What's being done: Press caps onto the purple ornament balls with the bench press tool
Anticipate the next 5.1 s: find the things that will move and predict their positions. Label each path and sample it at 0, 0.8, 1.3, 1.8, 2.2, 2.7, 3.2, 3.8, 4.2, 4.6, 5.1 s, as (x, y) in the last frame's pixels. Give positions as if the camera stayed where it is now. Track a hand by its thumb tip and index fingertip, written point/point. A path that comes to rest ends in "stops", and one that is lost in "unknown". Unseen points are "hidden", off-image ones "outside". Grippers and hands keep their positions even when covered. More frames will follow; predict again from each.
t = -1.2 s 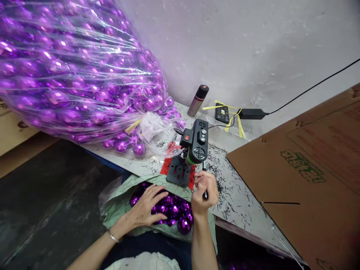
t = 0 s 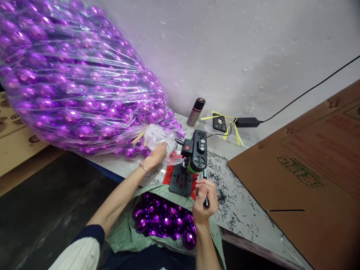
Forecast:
press lever with black grip: (206, 196) (207, 195) (214, 191) (213, 193) (212, 194) (210, 196) (203, 198) (202, 198) (211, 195) (206, 196) (205, 197)
purple faceted ornament ball: hidden (165, 157) (177, 172) (183, 175) (186, 177) (187, 176) (186, 176) (186, 176) (186, 176) (173, 203) (175, 215)
left hand: (170, 147)/(171, 147) (161, 154)/(165, 149) (177, 169)/(175, 165) (185, 180)/(180, 168) (187, 184)/(184, 171) (186, 183)/(183, 169) (186, 183)/(184, 169) (186, 183)/(184, 169) (187, 184)/(184, 170) (173, 183)/(170, 167) unknown
right hand: (203, 187)/(195, 191) (203, 187)/(195, 189) (210, 179)/(200, 184) (209, 182)/(200, 185) (207, 182)/(200, 186) (205, 185)/(197, 188) (202, 192)/(193, 193) (201, 193)/(192, 195) (209, 185)/(199, 192) (205, 188)/(196, 194) (202, 189)/(194, 194)

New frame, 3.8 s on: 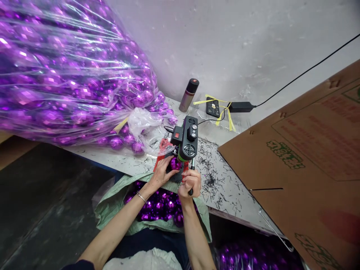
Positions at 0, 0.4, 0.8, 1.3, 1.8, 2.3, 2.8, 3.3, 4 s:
press lever with black grip: (191, 184) (200, 181) (195, 183) (194, 184) (194, 184) (201, 180) (198, 182) (199, 182) (193, 184)
purple faceted ornament ball: (176, 164) (176, 163) (163, 190) (164, 201) (165, 214) stops
purple faceted ornament ball: hidden hidden hidden hidden (156, 135) (161, 161) (171, 161) (174, 163) (175, 164)
left hand: (176, 170)/(174, 157) (177, 171)/(175, 157) (163, 171)/(160, 155) unknown
right hand: (190, 180)/(182, 181) (198, 172)/(188, 179) (194, 175)/(185, 181) (192, 176)/(183, 181) (192, 175)/(184, 181) (197, 167)/(190, 177) (196, 171)/(187, 179) (195, 172)/(187, 178) (191, 177)/(183, 180)

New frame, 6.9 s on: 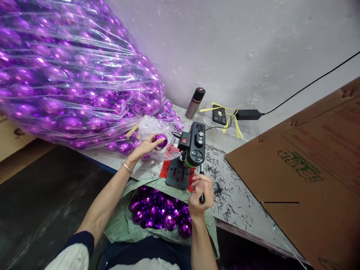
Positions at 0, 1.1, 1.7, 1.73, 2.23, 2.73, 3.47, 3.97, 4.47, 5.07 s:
purple faceted ornament ball: hidden hidden hidden hidden hidden hidden hidden (174, 120) (165, 139) (166, 174)

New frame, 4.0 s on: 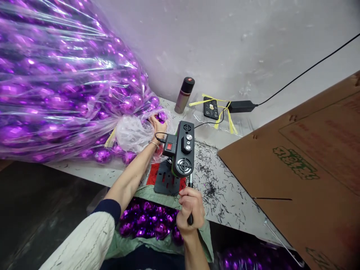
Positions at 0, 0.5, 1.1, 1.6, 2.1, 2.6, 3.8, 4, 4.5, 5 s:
press lever with black grip: (190, 210) (189, 208) (190, 208) (189, 208) (190, 208) (190, 209) (197, 207) (197, 206) (196, 207) (188, 207)
purple faceted ornament ball: (161, 117) (150, 141) (153, 181) (149, 178) (149, 176) (154, 174) (169, 172) (171, 173) stops
left hand: (167, 121)/(159, 115) (161, 139)/(159, 134) (154, 180)/(155, 171) (158, 186)/(153, 168) (154, 182)/(148, 169) (158, 176)/(153, 165) (173, 179)/(168, 165) stops
right hand: (188, 201)/(178, 203) (186, 198)/(177, 203) (187, 197)/(178, 205) (187, 197)/(177, 204) (187, 197)/(177, 205) (187, 197)/(178, 206) (193, 192)/(184, 203) (193, 193)/(184, 203) (191, 193)/(182, 203) (186, 199)/(176, 202)

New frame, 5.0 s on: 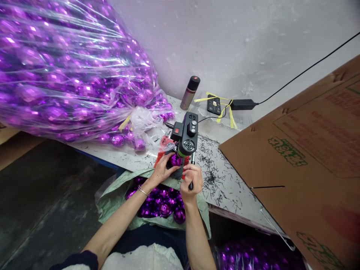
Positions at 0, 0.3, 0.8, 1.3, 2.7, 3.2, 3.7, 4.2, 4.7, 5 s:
press lever with black grip: (191, 179) (191, 179) (191, 180) (191, 180) (194, 179) (194, 178) (194, 179) (196, 177) (201, 174) (200, 175)
purple faceted ornament ball: hidden hidden hidden hidden hidden hidden hidden (156, 157) (167, 157) (164, 158)
right hand: (190, 173)/(182, 176) (190, 173)/(181, 175) (189, 174)/(181, 175) (188, 175)/(181, 177) (193, 171)/(185, 177) (191, 171)/(184, 176) (191, 170)/(184, 177) (194, 168)/(185, 174) (198, 163)/(189, 170) (197, 163)/(189, 170)

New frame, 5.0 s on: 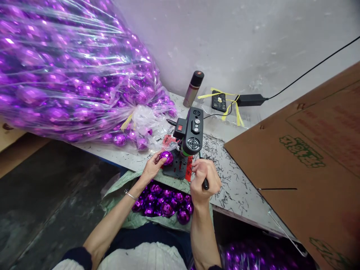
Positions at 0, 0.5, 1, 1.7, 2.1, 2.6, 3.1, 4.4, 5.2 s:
press lever with black grip: (204, 178) (204, 179) (203, 179) (201, 180) (195, 181) stops
purple faceted ornament ball: (166, 158) (166, 160) (175, 159) (179, 162) stops
left hand: (168, 157)/(166, 151) (162, 155)/(167, 157) (178, 164)/(173, 153) (183, 166)/(179, 152) stops
right hand: (201, 165)/(192, 173) (201, 166)/(193, 174) (200, 167)/(191, 174) (198, 169)/(190, 175) (193, 175)/(185, 177) stops

